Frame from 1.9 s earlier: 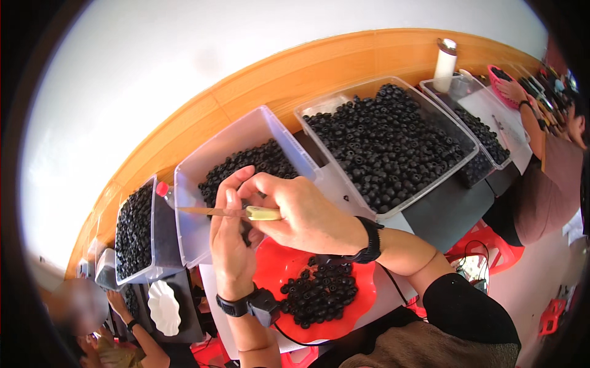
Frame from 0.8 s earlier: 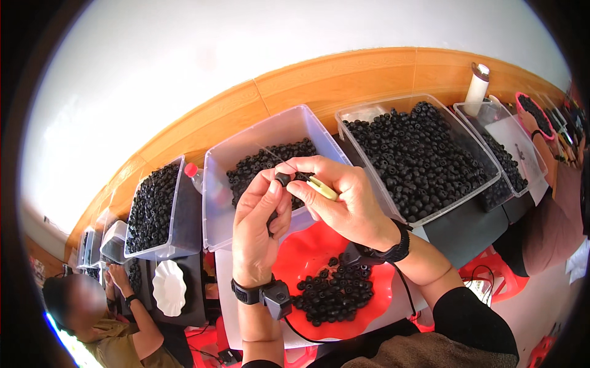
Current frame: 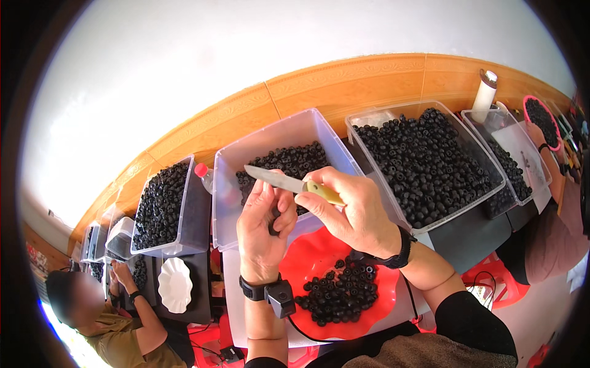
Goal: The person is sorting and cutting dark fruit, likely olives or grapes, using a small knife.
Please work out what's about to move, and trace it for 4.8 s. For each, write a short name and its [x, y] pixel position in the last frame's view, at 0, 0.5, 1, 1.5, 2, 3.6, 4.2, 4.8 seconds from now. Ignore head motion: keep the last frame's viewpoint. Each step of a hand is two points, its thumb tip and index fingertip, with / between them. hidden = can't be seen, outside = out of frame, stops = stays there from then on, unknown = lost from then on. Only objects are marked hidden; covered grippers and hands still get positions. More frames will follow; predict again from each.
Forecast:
small knife with pale green handle: [297, 185] [295, 190] [294, 188] [306, 164] [323, 183] [291, 200] [307, 179] [313, 169]
black olive: [278, 177] [276, 178] [283, 178] [274, 195] [308, 183] [275, 184] [286, 184] [294, 172]
left hand: [266, 182]/[279, 179] [264, 185]/[280, 179] [273, 185]/[284, 180] [264, 190]/[282, 190] [293, 185]/[312, 179] [268, 186]/[278, 181] [280, 182]/[293, 179] [284, 169]/[296, 178]
right hand: [301, 199]/[313, 185] [298, 205]/[311, 191] [299, 201]/[309, 188] [307, 178]/[318, 180] [304, 193]/[306, 175] [297, 215]/[309, 198] [312, 192]/[321, 183] [322, 186]/[321, 178]

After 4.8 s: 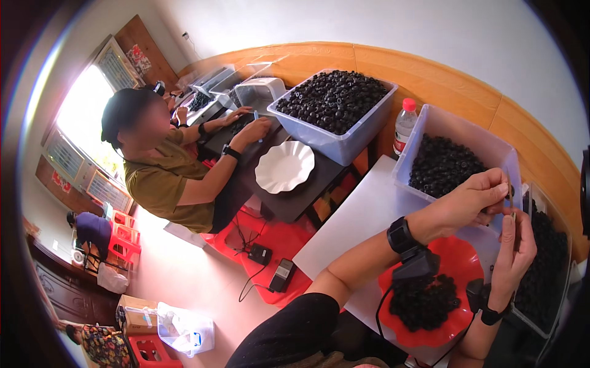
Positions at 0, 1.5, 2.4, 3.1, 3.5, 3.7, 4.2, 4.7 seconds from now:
small knife with pale green handle: [512, 201] hidden [535, 219] [551, 290] hidden hidden outside [523, 261]
left hand: [508, 183]/[505, 196] [511, 187]/[506, 199] [513, 217]/[514, 227] [483, 165]/[480, 171] [469, 162]/[466, 147] [467, 164]/[462, 142] [488, 172]/[496, 182] [517, 227]/[518, 231]
right hand: [509, 219]/[507, 211] [517, 209]/[511, 208] [519, 221]/[513, 211] [518, 303]/[500, 321] outside outside [481, 362]/[476, 364] [486, 263]/[492, 244]

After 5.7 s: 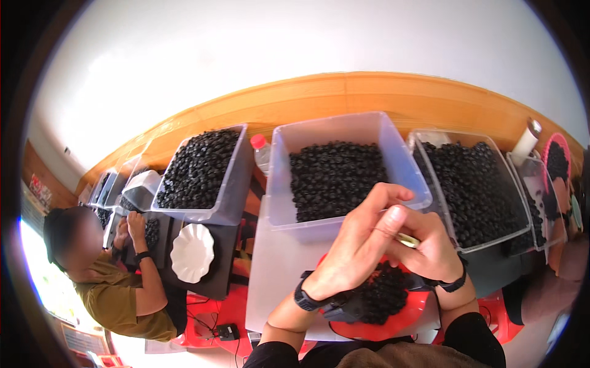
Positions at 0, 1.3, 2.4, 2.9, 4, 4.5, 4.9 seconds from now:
small knife with pale green handle: [407, 240] [428, 192] [400, 226] [383, 204] [388, 190] [410, 204] [419, 185]
black olive: hidden [393, 211] [375, 187] [369, 184] [377, 199] [387, 201] [395, 205]
black olive: hidden hidden hidden [353, 221] hidden [367, 229] [369, 233]
left hand: [402, 207]/[410, 198] [412, 349]/[412, 337] [366, 182]/[378, 187] [362, 182]/[370, 182] [371, 189]/[375, 191] [381, 193]/[388, 198] [387, 200]/[395, 205]
right hand: [378, 245]/[383, 226] [398, 215]/[392, 204] [389, 225]/[392, 204] [383, 222]/[401, 206] [389, 208]/[402, 200] [390, 212]/[394, 194] [404, 201]/[395, 207]

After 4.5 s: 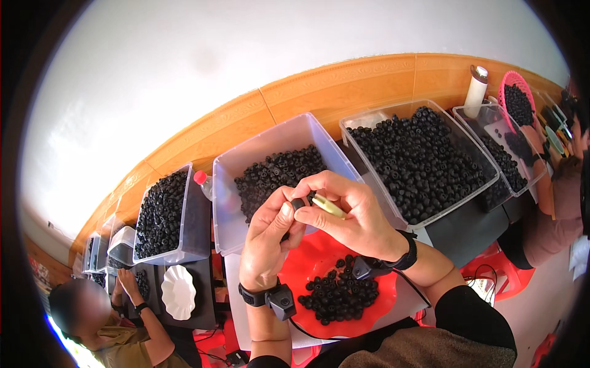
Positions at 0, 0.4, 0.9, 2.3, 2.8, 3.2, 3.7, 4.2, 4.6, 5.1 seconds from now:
small knife with pale green handle: [320, 201] [320, 181] [343, 159] [323, 178] [324, 205] [309, 217] [299, 189] [300, 209] [303, 181] [289, 203]
black olive: [285, 236] [288, 239] hidden [296, 212] [288, 203] [292, 201] [270, 186] [291, 200] [285, 193] [276, 189]
left hand: [287, 200]/[300, 202] [295, 204]/[310, 206] [258, 189]/[256, 178] [286, 213]/[304, 203] [282, 203]/[289, 198] [281, 201]/[297, 190] [262, 192]/[268, 183] [284, 208]/[288, 194] [275, 195]/[283, 185] [264, 197]/[273, 181]
right hand: [300, 215]/[300, 196] [305, 201]/[302, 209] [319, 183]/[308, 181] [305, 212]/[319, 229] [296, 214]/[292, 176] [302, 213]/[289, 187] [301, 211]/[305, 182] [303, 207]/[288, 186] [303, 201]/[308, 175] [299, 217]/[306, 197]

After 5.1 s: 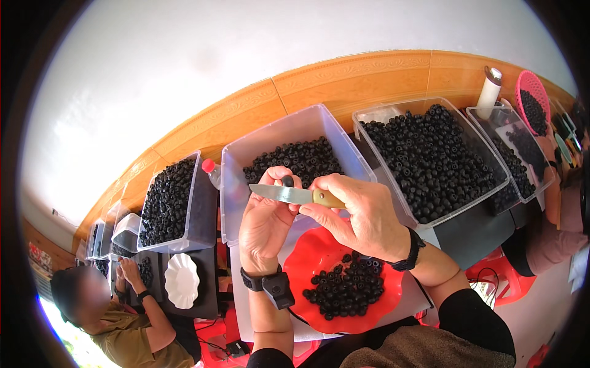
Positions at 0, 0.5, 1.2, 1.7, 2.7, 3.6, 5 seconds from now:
small knife with pale green handle: [301, 196] [302, 194] [310, 166] [298, 197] [316, 181] [342, 181] [304, 190]
black olive: [288, 181] [286, 181] [266, 201] [276, 185] [297, 189] [322, 191] hidden
left hand: [275, 189]/[285, 172] [276, 191]/[280, 178] [260, 200]/[262, 190] [266, 194]/[270, 181] [286, 184]/[287, 183] [310, 189]/[310, 172] [282, 188]/[282, 178]
right hand: [310, 210]/[319, 190] [311, 208]/[320, 188] [315, 181]/[325, 176] [308, 209]/[315, 197] [317, 192]/[324, 182] [327, 189]/[318, 182] [311, 200]/[322, 188]

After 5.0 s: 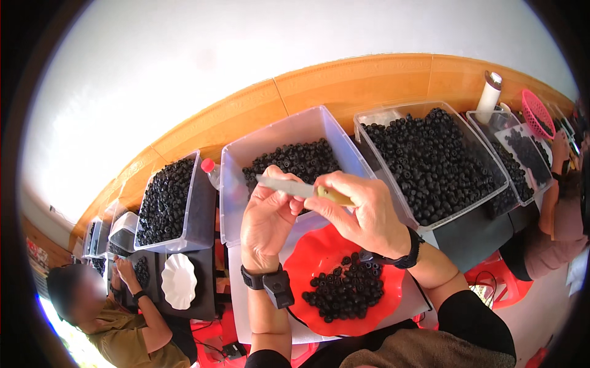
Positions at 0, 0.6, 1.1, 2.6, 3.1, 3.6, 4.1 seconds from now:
small knife with pale green handle: [306, 190] [305, 194] [303, 195] [317, 176] [321, 174] [342, 160] [375, 177]
left hand: [283, 188]/[284, 179] [280, 191]/[280, 181] [276, 186]/[276, 177] [303, 196]/[300, 178] [307, 194]/[303, 182] [268, 186]/[266, 169] [346, 262]/[346, 247]
right hand: [313, 201]/[324, 189] [313, 208]/[323, 193] [310, 207]/[323, 196] [314, 197]/[308, 196] [320, 189]/[315, 201] [327, 176]/[329, 196] [359, 188]/[361, 205]

